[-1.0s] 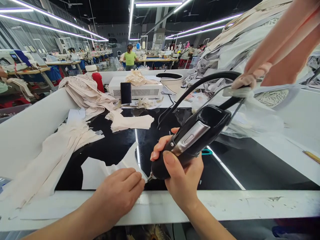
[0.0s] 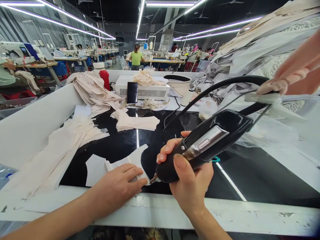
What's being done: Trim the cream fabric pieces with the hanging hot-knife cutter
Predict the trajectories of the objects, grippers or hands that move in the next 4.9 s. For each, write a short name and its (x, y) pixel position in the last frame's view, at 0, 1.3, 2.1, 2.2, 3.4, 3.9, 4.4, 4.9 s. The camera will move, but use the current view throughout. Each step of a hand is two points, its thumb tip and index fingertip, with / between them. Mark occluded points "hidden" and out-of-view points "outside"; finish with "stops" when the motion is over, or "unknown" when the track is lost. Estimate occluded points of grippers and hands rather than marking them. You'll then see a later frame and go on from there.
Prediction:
black hot-knife cutter: (202, 143) (196, 137) (194, 141) (194, 141) (185, 133) (177, 128) (170, 125) (167, 122)
cream fabric piece: (118, 168) (120, 179) (126, 185) (126, 184) (127, 186) stops
left hand: (138, 184)/(146, 182) (149, 209)/(151, 186) (120, 166)/(137, 169) (121, 166)/(136, 169) (131, 178)/(145, 177) stops
right hand: (172, 149)/(183, 136) (164, 143)/(176, 131) (160, 147)/(176, 135) (160, 148)/(175, 137) (157, 137)/(167, 132) (152, 132)/(164, 129) (148, 127)/(158, 124) (147, 124)/(156, 123)

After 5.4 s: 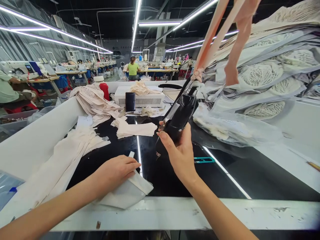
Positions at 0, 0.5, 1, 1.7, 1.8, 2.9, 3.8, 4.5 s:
black hot-knife cutter: (178, 121) (209, 111) stops
cream fabric piece: (127, 189) (130, 187) (126, 188) (120, 145) (121, 140) (136, 128) stops
cream fabric piece: hidden hidden hidden hidden hidden hidden (81, 152) (121, 162)
left hand: (131, 169)/(140, 168) (135, 163)/(138, 166) (138, 178)/(132, 165) (119, 130)/(113, 133) (119, 123)/(114, 127) (108, 126)/(112, 127) (87, 140)/(89, 140) (121, 154)/(121, 160)
right hand: (159, 130)/(167, 121) (158, 166)/(157, 151) (137, 158)/(136, 166) (139, 151)/(139, 157) (140, 144)/(138, 150) (155, 137)/(142, 129) (110, 164)/(109, 158) (126, 152)/(124, 151)

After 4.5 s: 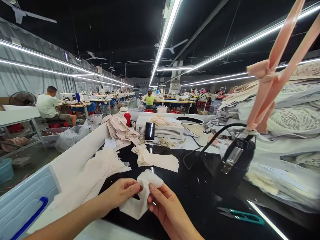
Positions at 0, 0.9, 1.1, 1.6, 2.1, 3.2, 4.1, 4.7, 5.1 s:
black hot-knife cutter: (234, 165) (234, 165) (234, 165) (234, 165) (234, 165) (189, 155) (180, 153) stops
cream fabric piece: (142, 194) (143, 211) (141, 212) (144, 216) (151, 223) (147, 232) stops
left hand: (143, 184)/(140, 192) (157, 200)/(152, 190) (153, 192)/(146, 194) (157, 193)/(157, 195) (168, 227)/(170, 226) (173, 229)/(180, 229) (173, 225)/(179, 228) (175, 226)/(179, 222) (178, 228)/(178, 223)
right hand: (149, 184)/(144, 182) (153, 219)/(144, 211) unknown

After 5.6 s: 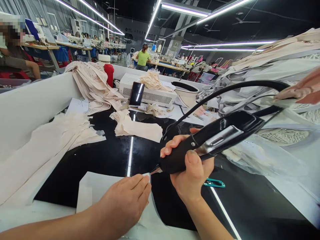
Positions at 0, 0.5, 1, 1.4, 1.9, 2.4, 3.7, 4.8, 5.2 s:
black hot-knife cutter: (210, 142) (206, 143) (200, 142) (232, 144) (258, 170) (260, 171) (260, 178) (237, 165) (250, 174)
cream fabric piece: (116, 198) (115, 199) (114, 198) (114, 186) (106, 180) stops
left hand: (150, 195)/(151, 184) (149, 194)/(150, 185) (147, 194)/(149, 184) (135, 178)/(140, 172) (152, 204)/(156, 194) (151, 208)/(152, 194) (144, 202)/(146, 197) unknown
right hand: (185, 146)/(191, 132) (181, 146)/(188, 132) (173, 146)/(179, 136) (199, 148)/(202, 140) (217, 169)/(220, 148) (217, 172)/(219, 149) (218, 178)/(221, 155) (202, 163)/(209, 150) (211, 175)/(213, 152)

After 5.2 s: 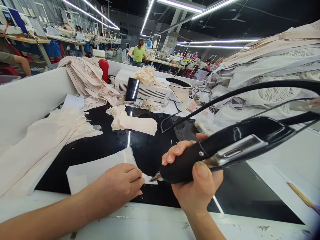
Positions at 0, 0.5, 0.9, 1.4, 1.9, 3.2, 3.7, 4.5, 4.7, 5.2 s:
black hot-knife cutter: (224, 150) (230, 153) (225, 153) (219, 148) (218, 145) (174, 129) (177, 127) (175, 131) (177, 138) (178, 142)
cream fabric piece: (104, 170) (105, 170) (104, 170) (104, 169) hidden (114, 181) (114, 182) (114, 184) stops
right hand: (195, 155)/(199, 138) (197, 157)/(200, 139) (197, 157)/(202, 140) (192, 151)/(199, 136) (193, 144)/(199, 136) (155, 134)/(163, 131) (155, 133)/(164, 130) (155, 138)/(163, 136) (154, 144)/(164, 136) (153, 148)/(162, 139)

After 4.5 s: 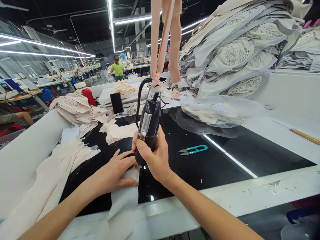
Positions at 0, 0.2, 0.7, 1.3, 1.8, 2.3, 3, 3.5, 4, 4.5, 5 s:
black hot-knife cutter: (149, 127) (150, 132) (150, 135) (155, 131) (154, 133) (160, 133) (136, 121) (141, 121) (145, 121) (145, 126) (143, 129)
left hand: (136, 183)/(140, 170) (136, 184)/(142, 165) (135, 187)/(143, 162) (119, 187)/(130, 185) (120, 170)/(130, 166) (120, 176)/(130, 170) (124, 175)/(132, 171) (124, 177)/(133, 172) (122, 177)/(132, 173) (129, 180)/(135, 181) (128, 182)/(137, 178)
right hand: (134, 139)/(142, 134) (132, 144)/(141, 135) (131, 148)/(140, 138) (138, 142)/(145, 137) (139, 144)/(145, 138) (144, 145)/(149, 135) (124, 129)/(131, 119) (127, 130)/(135, 120) (131, 130)/(138, 120) (133, 134)/(139, 124) (130, 138)/(136, 132)

